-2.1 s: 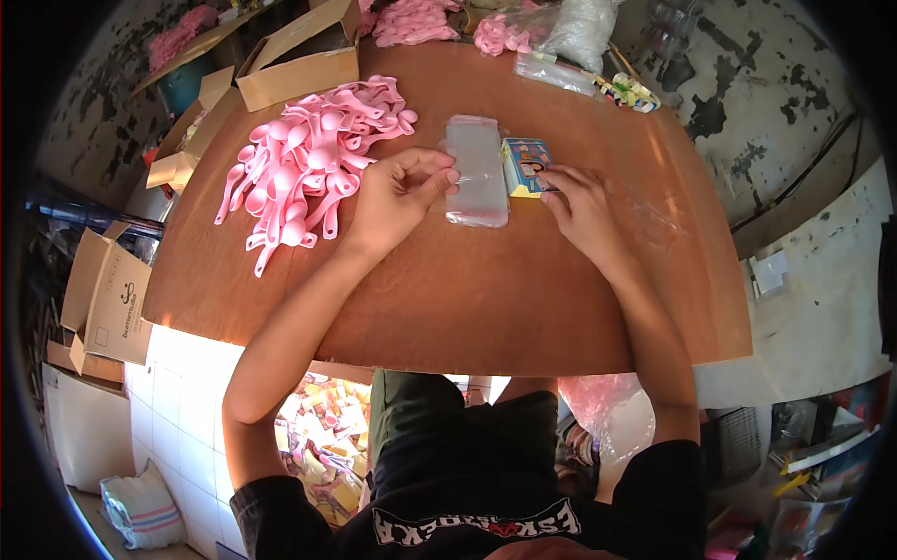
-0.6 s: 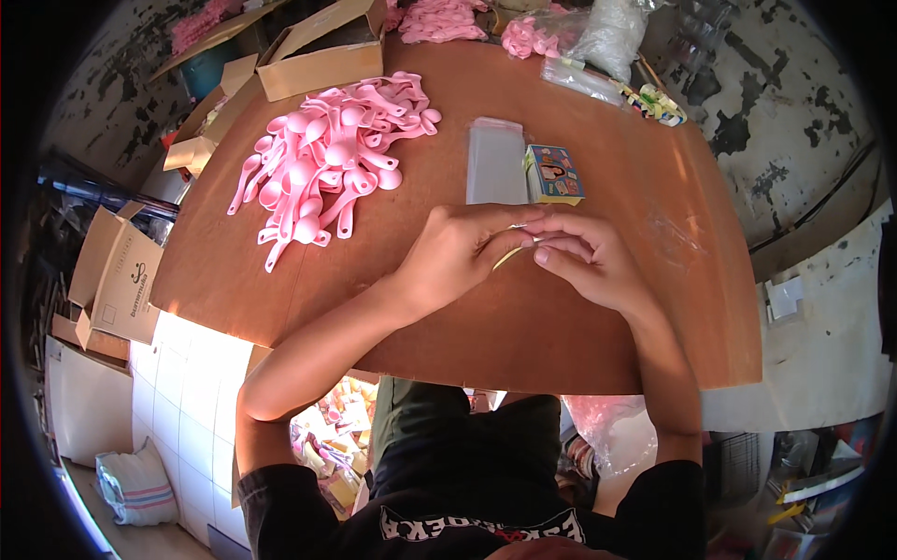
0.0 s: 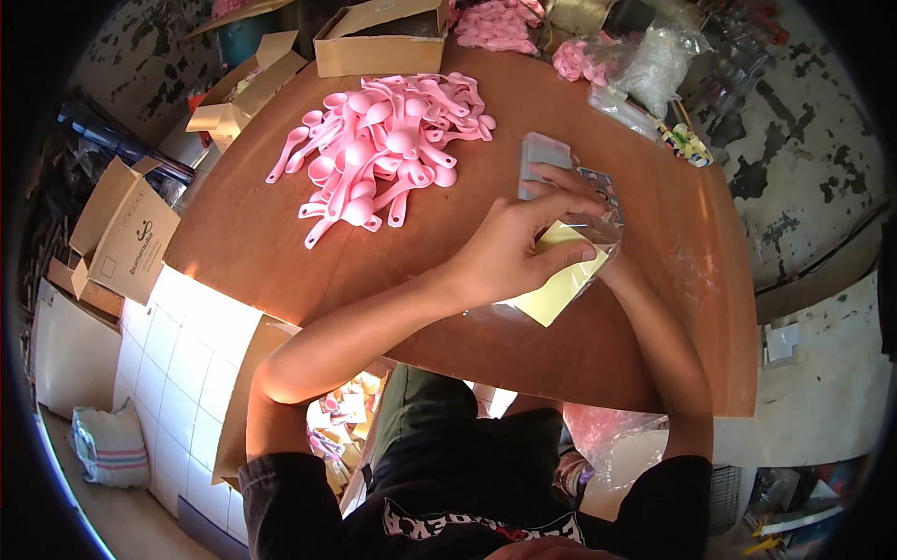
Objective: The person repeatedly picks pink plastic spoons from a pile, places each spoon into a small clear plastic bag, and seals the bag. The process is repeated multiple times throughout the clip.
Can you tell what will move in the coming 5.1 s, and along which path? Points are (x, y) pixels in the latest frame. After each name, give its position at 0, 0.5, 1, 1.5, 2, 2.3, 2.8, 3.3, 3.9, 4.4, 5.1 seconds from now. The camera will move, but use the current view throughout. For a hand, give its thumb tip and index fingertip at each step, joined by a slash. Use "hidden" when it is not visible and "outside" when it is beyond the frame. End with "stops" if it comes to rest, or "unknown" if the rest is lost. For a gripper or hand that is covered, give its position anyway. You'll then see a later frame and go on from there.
clear plastic bag: (549, 277) (553, 266) (525, 279) (536, 292) (531, 296) (534, 300) (555, 294) (576, 285) (582, 272) (573, 279) (558, 300)
yellow-backed printed card: (552, 280) (552, 273) (529, 273) (527, 292) (526, 294) (519, 301) (534, 299) (558, 293) (554, 285) (548, 296) (528, 319)
pink plastic spoon: (435, 155) (435, 155) (647, 231) (625, 252) (628, 251) (624, 256) (642, 251) (664, 252) (670, 237) (647, 233) (616, 276)
left hand: (581, 252)/(591, 211) (582, 248)/(590, 205) (560, 250)/(569, 205) (564, 283)/(577, 219) (561, 285)/(572, 222) (567, 288)/(581, 225) (585, 283)/(597, 216) (599, 279)/(622, 210) (607, 264)/(623, 189) (608, 255)/(614, 184) (594, 275)/(619, 184)
right hand: (537, 217)/(530, 181) (496, 208)/(475, 163) (678, 216)/(678, 204) (647, 232)/(647, 219) (647, 235)/(649, 223) (638, 241)/(640, 229) (662, 241)/(666, 229) (677, 238)/(682, 230) (671, 206)/(674, 196) (650, 213)/(657, 196) (620, 238)/(628, 229)

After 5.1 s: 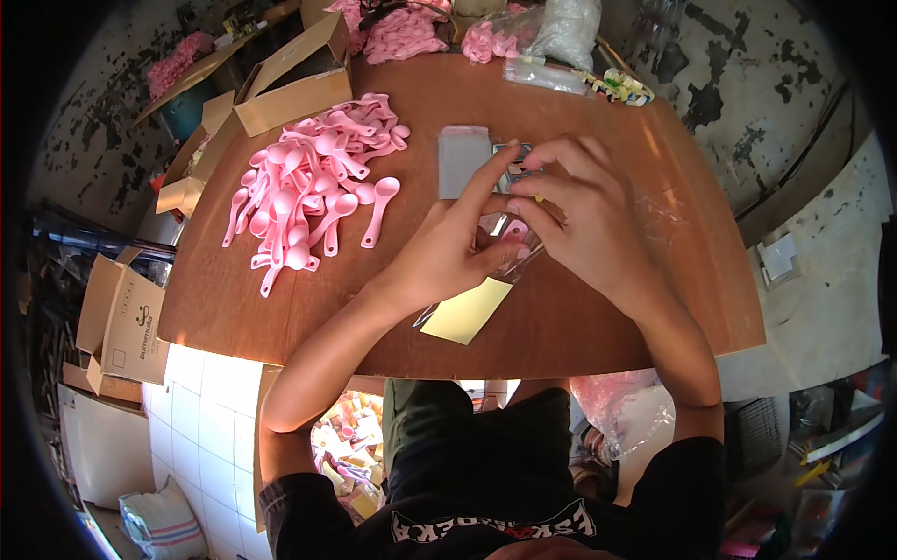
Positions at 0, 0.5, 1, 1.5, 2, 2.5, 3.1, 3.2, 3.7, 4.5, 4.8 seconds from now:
clear plastic bag: (479, 283) (491, 290) (505, 293) (510, 262) (502, 261) (503, 245) (502, 226) (501, 222) (515, 217) (510, 245) (508, 259)
yellow-backed printed card: (467, 308) (466, 314) (479, 323) (496, 303) (496, 285) (506, 270) (500, 251) (501, 246) (515, 237) (510, 264) (507, 277)
pink plastic spoon: (510, 245) (514, 265) (519, 262) (513, 226) (503, 223) (503, 235) (502, 212) (500, 204) (514, 208) (512, 216) (513, 228)
left hand: (516, 248)/(510, 150) (523, 276)/(544, 184) (525, 271)/(517, 163) (517, 234)/(449, 126) (513, 229)/(455, 128) (523, 244)/(513, 176) (505, 210)/(510, 203) (501, 204)/(507, 197) (498, 204)/(490, 170) (484, 196)/(492, 191) (487, 209)/(497, 199)
right hand: (525, 203)/(531, 192) (540, 220)/(547, 213) (604, 191)/(602, 192) (658, 189)/(661, 176) (510, 192)/(507, 189) (511, 185)/(509, 180) (512, 174)/(508, 161) (517, 178)/(509, 158) (536, 190)/(528, 184) (537, 201)/(530, 192) (543, 218)/(535, 211)

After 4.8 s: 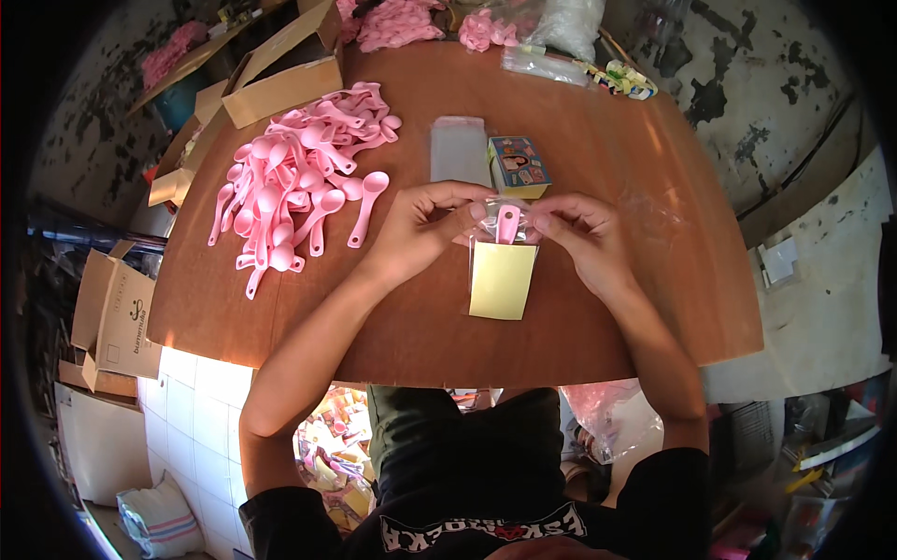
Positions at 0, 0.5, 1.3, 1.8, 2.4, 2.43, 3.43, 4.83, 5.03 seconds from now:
clear plastic bag: (502, 260) (502, 273) (497, 279) (497, 274) (335, 460) (335, 460) hidden hidden hidden
yellow-backed printed card: (500, 280) (499, 288) (494, 295) (493, 291) (336, 463) (336, 463) hidden hidden hidden
clear plastic bag: (460, 151) (460, 151) (460, 151) (460, 151) (460, 151) (460, 151) (460, 151) (435, 253) (443, 248)
yellow-backed printed card: (519, 161) (519, 161) (519, 161) (519, 161) (519, 161) (519, 161) (519, 161) (489, 230) (476, 252)
left hand: (480, 208)/(491, 196) (469, 229)/(490, 224) (485, 259)/(490, 232) (482, 256)/(494, 210) (345, 473)/(354, 450) (349, 478)/(357, 455) (412, 205)/(424, 163) (454, 250)/(449, 197) (460, 260)/(460, 206)
right hand: (540, 218)/(532, 209) (540, 238)/(531, 235) (523, 261)/(528, 242) (523, 262)/(530, 233) (525, 235)/(523, 223) (522, 237)/(519, 223) (477, 257)/(475, 207) (518, 212)/(519, 204) (504, 231)/(505, 221)

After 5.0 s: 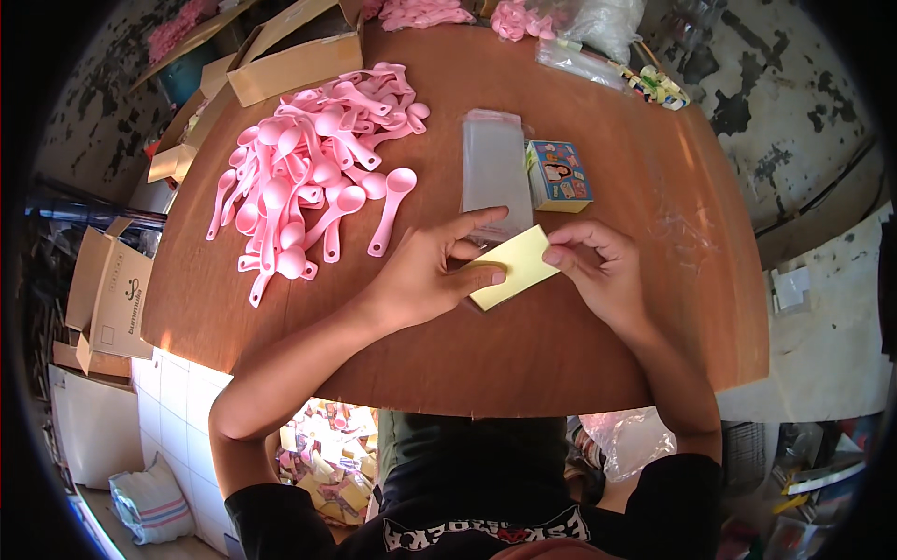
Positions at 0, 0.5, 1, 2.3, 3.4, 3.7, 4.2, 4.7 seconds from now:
clear plastic bag: (488, 274) (498, 273) (505, 258) (522, 347) (501, 300) (494, 319) stops
yellow-backed printed card: (510, 267) (495, 273) (494, 261) (467, 363) (477, 317) (476, 338) (476, 342) (469, 345)
pink plastic spoon: (391, 209) (391, 209) (391, 209) (391, 209) (612, 213) (579, 235) (588, 237) (577, 242)
left hand: (497, 280)/(498, 217) (500, 270)/(505, 238) (532, 248)/(535, 214) (509, 373)/(540, 344) (510, 301)/(520, 251) (514, 313)/(529, 250) (528, 317)/(545, 246) (520, 296)/(528, 239)
right hand: (547, 252)/(549, 240) (546, 261)/(540, 244) (545, 266)/(531, 236) (460, 218)/(445, 204) (620, 207)/(657, 167) (585, 220)/(614, 175) (596, 220)/(626, 176) (583, 224)/(607, 180)

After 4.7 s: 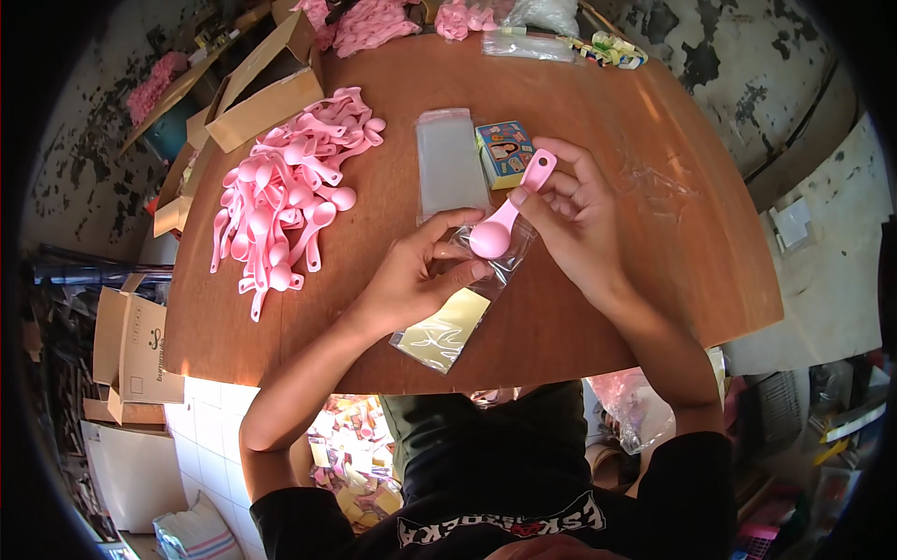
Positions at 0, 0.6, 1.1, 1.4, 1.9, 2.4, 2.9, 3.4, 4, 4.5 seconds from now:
clear plastic bag: (460, 300) (461, 299) (460, 301) (457, 312) (438, 336) (445, 308) (452, 284) (456, 288) (465, 219) (489, 235)
yellow-backed printed card: (444, 326) (454, 324) (451, 328) (447, 339) (422, 360) (425, 343) (438, 320) (449, 320) (465, 258) (481, 278)
pink plastic spoon: (512, 207) (492, 229) (487, 240) (477, 264) (477, 286) (469, 270) (466, 241) (462, 238) (459, 219) (484, 232)
left hand: (480, 272)/(480, 217) (480, 260)/(482, 213) (478, 258)/(479, 216) (476, 269)/(485, 224) (482, 297)/(494, 255) (462, 278)/(472, 236) (467, 250)/(469, 210) (463, 253)/(442, 175) (480, 275)/(473, 211) (480, 266)/(486, 239)
right hand: (519, 190)/(537, 144) (504, 210)/(505, 172) (508, 206)/(512, 189) (487, 234)/(490, 220) (496, 251)/(498, 245) (552, 166)/(550, 168) (669, 149)/(657, 144) (464, 230)/(469, 202) (454, 137)/(450, 129) (502, 221)/(491, 201)

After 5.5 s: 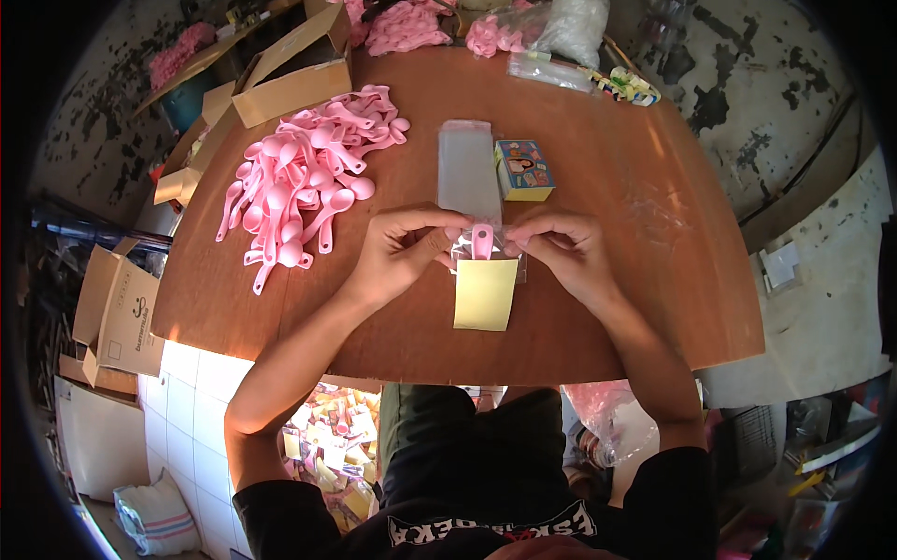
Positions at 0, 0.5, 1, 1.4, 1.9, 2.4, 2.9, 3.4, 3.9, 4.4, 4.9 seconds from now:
clear plastic bag: (485, 276) (483, 284) (452, 305) (280, 444) hidden hidden hidden hidden hidden hidden hidden
yellow-backed printed card: (484, 294) (481, 301) (443, 329) (275, 456) hidden hidden hidden hidden hidden hidden hidden
pink plastic spoon: (482, 245) (479, 251) (457, 277) hidden hidden hidden hidden hidden hidden hidden hidden
clear plastic bag: (468, 168) (468, 168) (468, 168) (468, 168) (468, 168) (468, 168) (468, 168) (468, 168) (462, 220) (461, 242) (458, 222)
left hand: (453, 230)/(470, 220) (444, 238)/(460, 238) (423, 293)/(430, 244) (288, 446)/(294, 420) (464, 472)/(487, 441) (470, 269)/(483, 253) (427, 206)/(437, 182) (424, 214)/(442, 184) (452, 243)/(473, 202) (462, 220)/(471, 206) (448, 191)/(448, 169)
right hand: (524, 238)/(512, 234) (517, 247)/(510, 238) (512, 254)/(516, 210) (501, 251)/(500, 220) (515, 229)/(515, 215) (484, 259)/(482, 226) (481, 253)/(479, 223) (498, 237)/(494, 215) (518, 259)/(485, 224) (537, 224)/(517, 200) (552, 186)/(552, 179)

